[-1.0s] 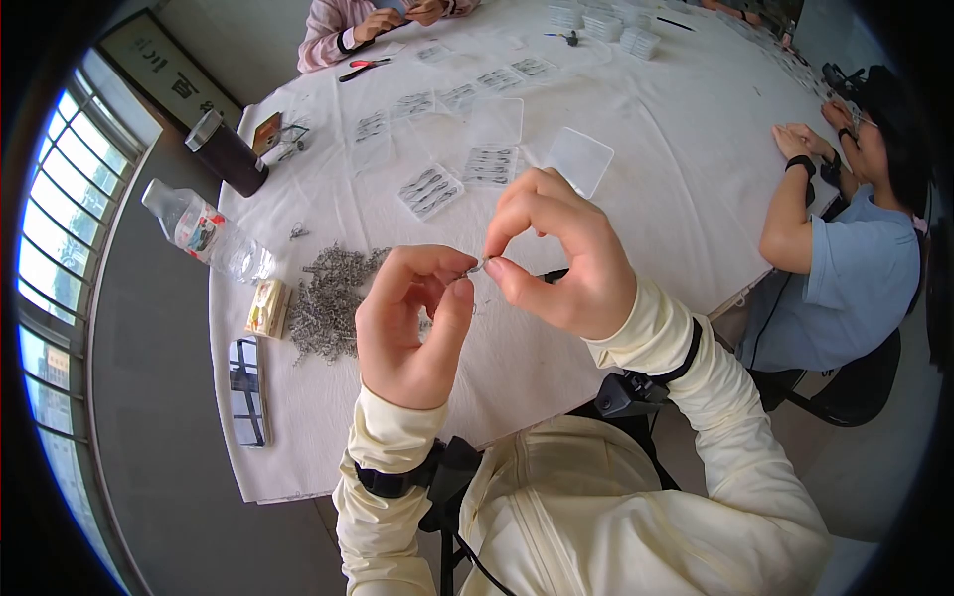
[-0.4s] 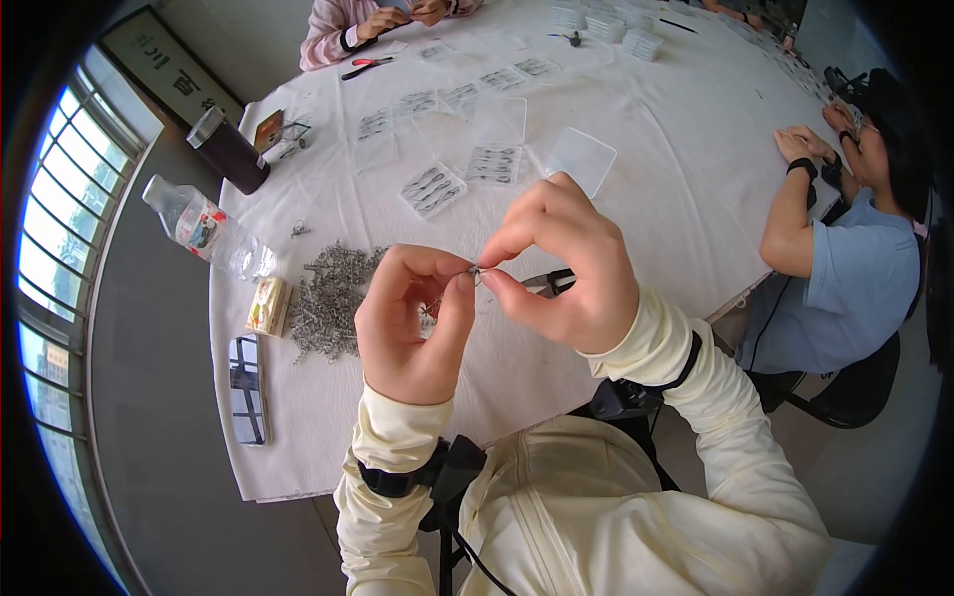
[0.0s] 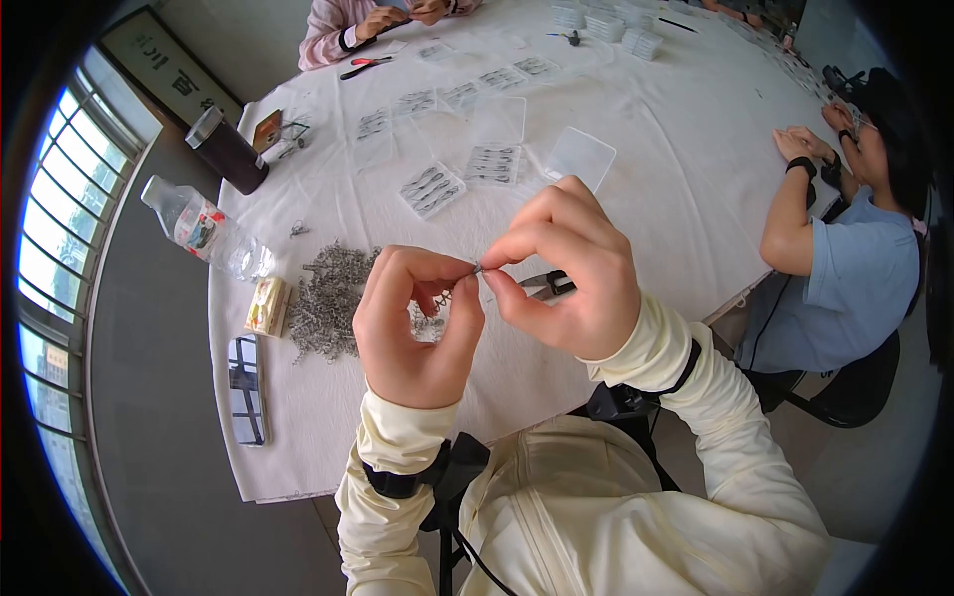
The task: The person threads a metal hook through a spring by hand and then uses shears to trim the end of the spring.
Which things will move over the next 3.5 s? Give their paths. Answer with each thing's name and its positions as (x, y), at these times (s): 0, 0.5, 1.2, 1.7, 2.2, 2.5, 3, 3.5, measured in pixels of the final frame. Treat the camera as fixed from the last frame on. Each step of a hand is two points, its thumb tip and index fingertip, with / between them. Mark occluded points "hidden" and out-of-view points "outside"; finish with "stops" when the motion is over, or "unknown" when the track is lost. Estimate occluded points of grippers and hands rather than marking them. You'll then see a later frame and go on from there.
small coiled metal spring: (444, 295) (448, 295) (450, 294) (454, 296) (449, 294) (453, 301) (493, 309) hidden
small metal hook: (477, 268) (482, 270) (482, 274) (487, 276) (482, 275) (485, 281) stops
left hand: (465, 285)/(458, 278) (470, 286)/(463, 280) (472, 289)/(460, 282) (479, 292)/(468, 286) (479, 291)/(462, 281) (477, 295)/(461, 286) stops

